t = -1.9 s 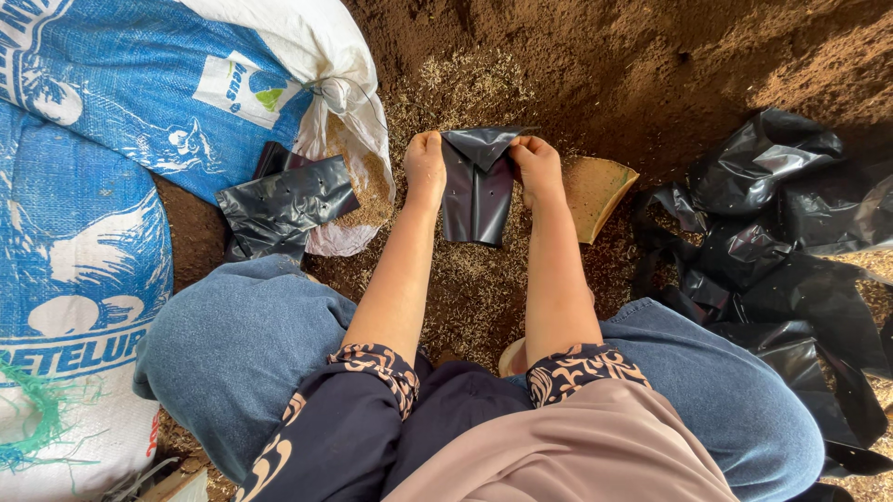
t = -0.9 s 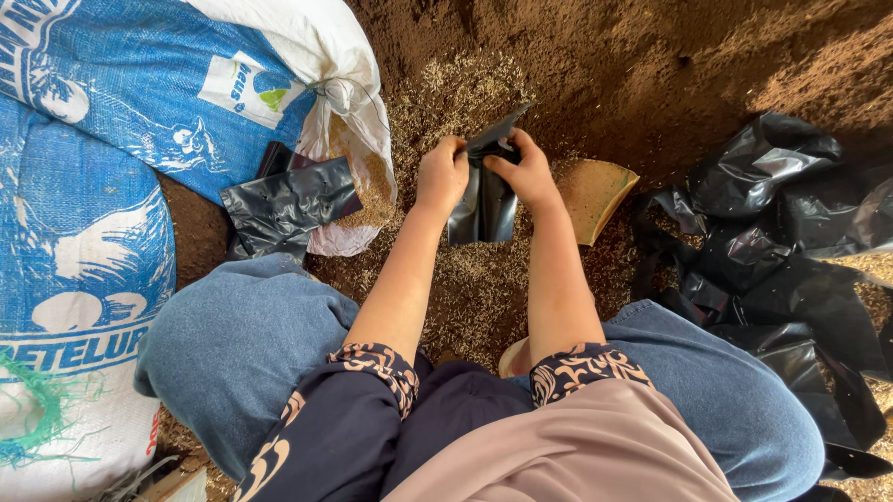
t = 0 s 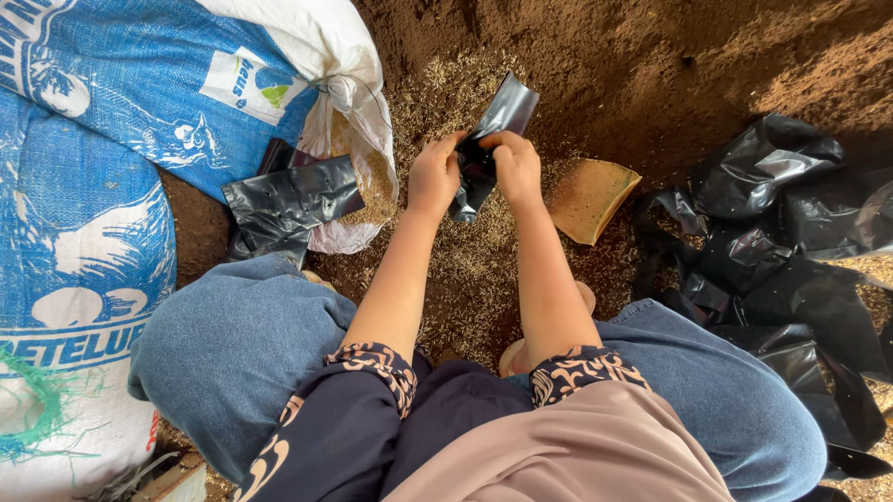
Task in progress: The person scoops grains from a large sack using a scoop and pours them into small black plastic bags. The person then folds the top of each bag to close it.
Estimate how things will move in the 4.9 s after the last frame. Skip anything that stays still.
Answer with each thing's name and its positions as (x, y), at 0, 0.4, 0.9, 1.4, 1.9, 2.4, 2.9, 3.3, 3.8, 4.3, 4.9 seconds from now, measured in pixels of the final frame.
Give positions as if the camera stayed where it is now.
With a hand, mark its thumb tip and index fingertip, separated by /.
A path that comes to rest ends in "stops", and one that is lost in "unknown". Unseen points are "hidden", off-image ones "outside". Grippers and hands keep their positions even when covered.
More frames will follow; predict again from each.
small black plastic bag: (488, 142) (499, 129) (504, 133) (504, 133) (491, 133) (477, 127) (496, 119) (498, 171) (472, 146) (470, 189) (478, 197)
left hand: (453, 157)/(462, 135) (480, 156)/(480, 142) (483, 151)/(484, 145) (480, 150)/(482, 146) (462, 148)/(461, 148) (443, 135)/(443, 134) (460, 162)/(449, 162) (462, 160)/(468, 159) (430, 141)/(429, 143) (448, 150)/(448, 143) (484, 174)/(478, 163)
right hand: (496, 148)/(486, 144) (492, 141)/(489, 146) (492, 137)/(492, 145) (494, 138)/(493, 146) (495, 145)/(494, 149) (479, 173)/(481, 168) (495, 164)/(500, 155) (512, 161)/(509, 155) (514, 160)/(510, 159) (479, 172)/(490, 137) (492, 182)/(490, 151)

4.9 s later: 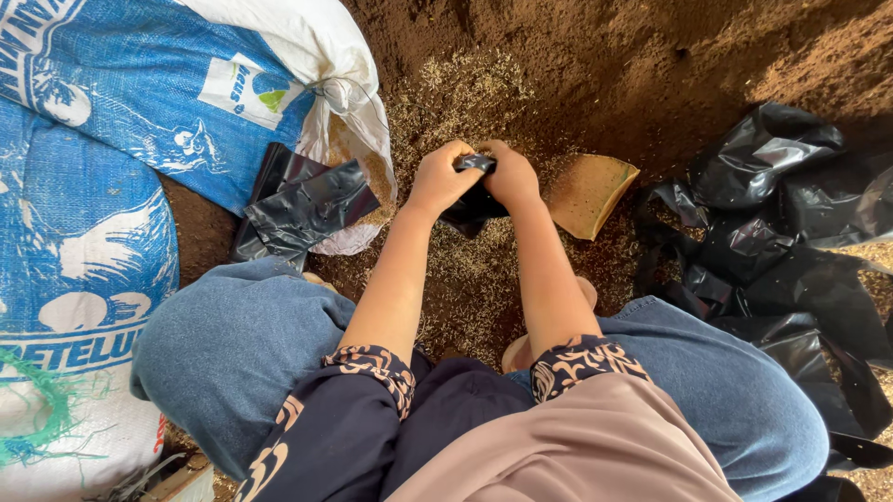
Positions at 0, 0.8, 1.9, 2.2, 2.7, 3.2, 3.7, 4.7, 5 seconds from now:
small black plastic bag: (474, 195) (486, 191) (477, 198) (467, 189) (480, 193) (470, 191) (462, 118) (424, 103) (424, 103)
tan plastic scoop: (590, 194) (590, 194) (590, 194) (590, 194) (590, 194) (590, 194) (571, 181) (529, 170) (497, 176)
left hand: (479, 173)/(473, 162) (443, 198)/(439, 192) (431, 204)/(430, 174) (427, 192)/(423, 179) (441, 186)/(444, 170) (422, 189)/(419, 176) (426, 127)/(414, 123) (431, 179)/(401, 177) (450, 177)/(424, 176)
right hand: (488, 180)/(486, 149) (537, 177)/(533, 162) (526, 194)/(524, 176) (497, 179)/(517, 152) (455, 218)/(472, 179) (458, 213)/(465, 181) (592, 146)/(597, 134) (552, 185)/(563, 165) (519, 188)/(526, 168)

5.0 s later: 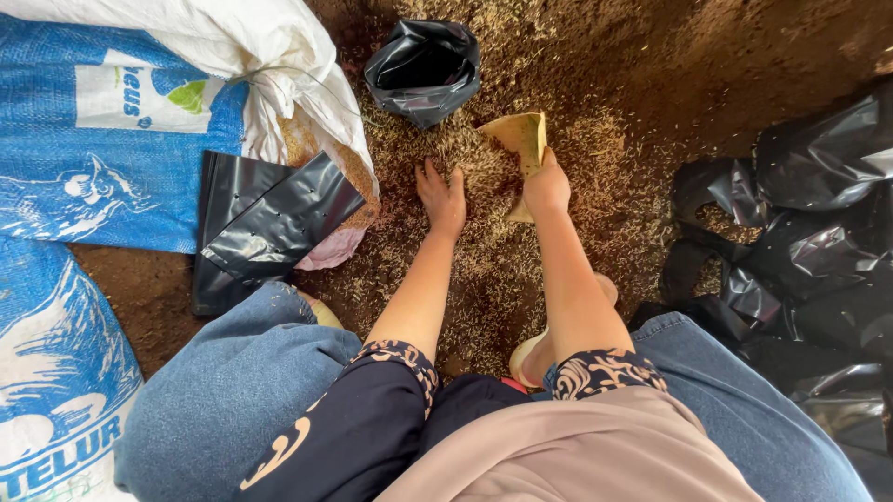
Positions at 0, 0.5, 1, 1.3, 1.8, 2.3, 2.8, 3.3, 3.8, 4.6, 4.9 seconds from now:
small black plastic bag: (423, 72) (423, 72) (424, 72) (448, 93) (470, 116) (504, 164) (483, 179) (483, 185) (484, 180) (508, 166) (518, 159)
tan plastic scoop: (516, 160) (520, 177) (513, 181) (535, 164) (579, 139) (564, 178) (518, 144) (620, 147) (629, 177) stops
left hand: (458, 169)/(426, 161) (478, 144)/(466, 130) (392, 87)/(340, 49) (400, 105)/(391, 84) (436, 123)/(422, 99) (513, 195)/(513, 175) (465, 189)/(454, 168) (447, 185)/(437, 169) (445, 163)/(438, 160) (481, 182)/(469, 197) (471, 142)/(464, 155)
right hand: (543, 174)/(552, 145) (535, 163)/(545, 157) (541, 164)/(554, 166) (570, 143)/(568, 158) (623, 135)/(632, 135) (592, 170)/(588, 192) (489, 184)/(559, 143) (633, 156)/(693, 155) (522, 181)/(532, 151) (552, 153)/(557, 152) (581, 147)/(590, 148)

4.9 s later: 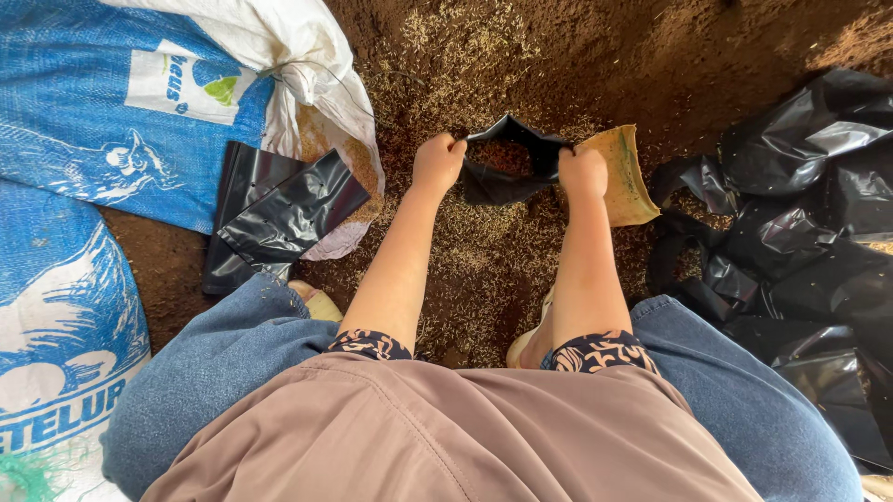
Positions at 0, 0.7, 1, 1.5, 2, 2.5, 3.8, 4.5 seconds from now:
left hand: (462, 141)/(456, 154) (531, 195)/(525, 198) (519, 184)/(511, 191) (496, 164)/(482, 175) (490, 167)/(475, 180) (513, 127)/(497, 100) (491, 153)/(480, 156) (496, 157)/(493, 158)
right hand: (566, 148)/(575, 151) (527, 178)/(516, 181) (517, 171)/(506, 178) (491, 167)/(483, 178) (489, 176)/(487, 186) (554, 134)/(570, 138) (548, 166)/(570, 144) (506, 187)/(500, 186)

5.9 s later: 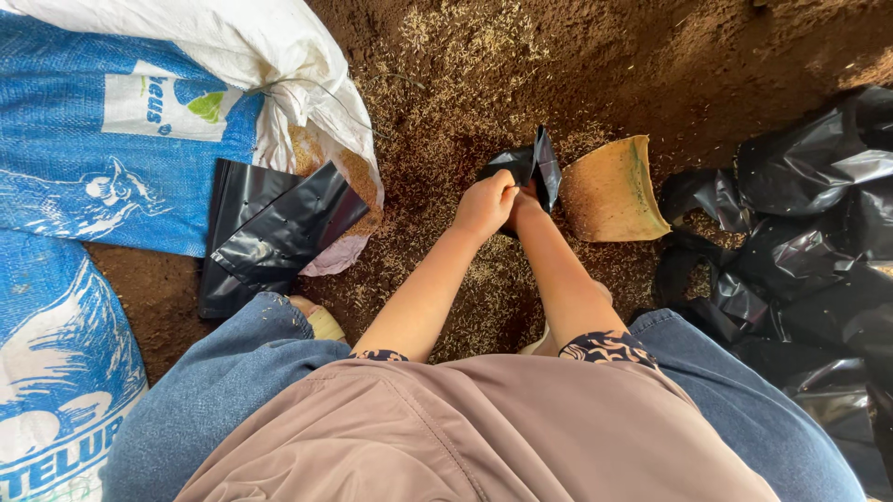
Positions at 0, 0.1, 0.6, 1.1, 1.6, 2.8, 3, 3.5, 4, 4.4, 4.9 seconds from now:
small black plastic bag: (526, 174) (525, 174) (528, 181) (529, 196) (533, 181) (532, 166) (531, 162) (539, 130) stops
tan plastic scoop: (613, 191) (613, 191) (613, 191) (613, 191) (613, 191) (613, 191) (613, 191) (612, 185) (589, 219) (522, 247) (502, 239)
left hand: (516, 185)/(508, 186) (502, 181)/(498, 182) (473, 188)/(470, 187) (478, 196)/(476, 193) (521, 176)/(492, 173) (508, 141)/(492, 143) (506, 125)/(494, 136) (467, 127)/(460, 127) (442, 206)/(412, 186) (447, 229)/(410, 214) (494, 229)/(474, 213)
right hand: (494, 200)/(486, 195) (502, 197)/(492, 191) (495, 122)/(491, 127) (510, 149)/(514, 149) (545, 91)/(545, 94) (576, 148)/(598, 134) (584, 173)/(598, 157) (633, 147)/(665, 144) (620, 214)/(632, 189) (544, 242)/(567, 211) (511, 237)/(529, 221)

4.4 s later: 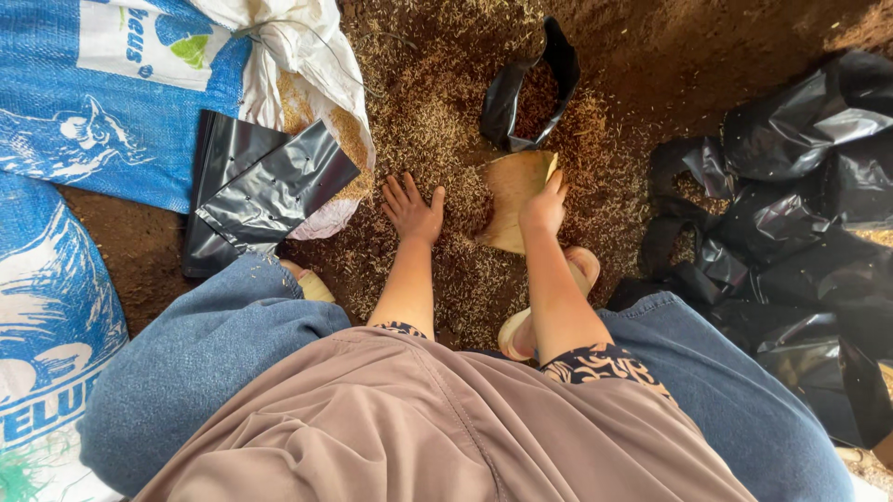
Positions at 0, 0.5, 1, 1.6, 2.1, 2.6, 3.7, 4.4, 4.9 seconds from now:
small black plastic bag: (530, 91) (530, 91) (530, 91) (535, 86) (536, 82) (549, 77) (496, 151) (490, 171) (487, 168)
tan plastic scoop: (518, 201) (497, 196) (481, 174) (608, 91) (608, 45) (629, 137) (620, 100) (620, 100) (579, 108)
left hand: (441, 187)/(405, 172) (489, 186)/(469, 172) (372, 99)/(394, 94) (526, 110)/(506, 95) (524, 98)/(511, 102) (524, 74)/(517, 62) (450, 144)/(444, 148) (455, 150)/(446, 148) (427, 137)/(391, 120)
right hand: (538, 202)/(562, 171) (505, 197)/(524, 183) (514, 167)/(507, 164) (624, 80)/(670, 84) (582, 58)/(670, 13) (653, 135)/(687, 146) (555, 157)/(558, 161) (559, 138)/(568, 143) (609, 95)/(622, 95)

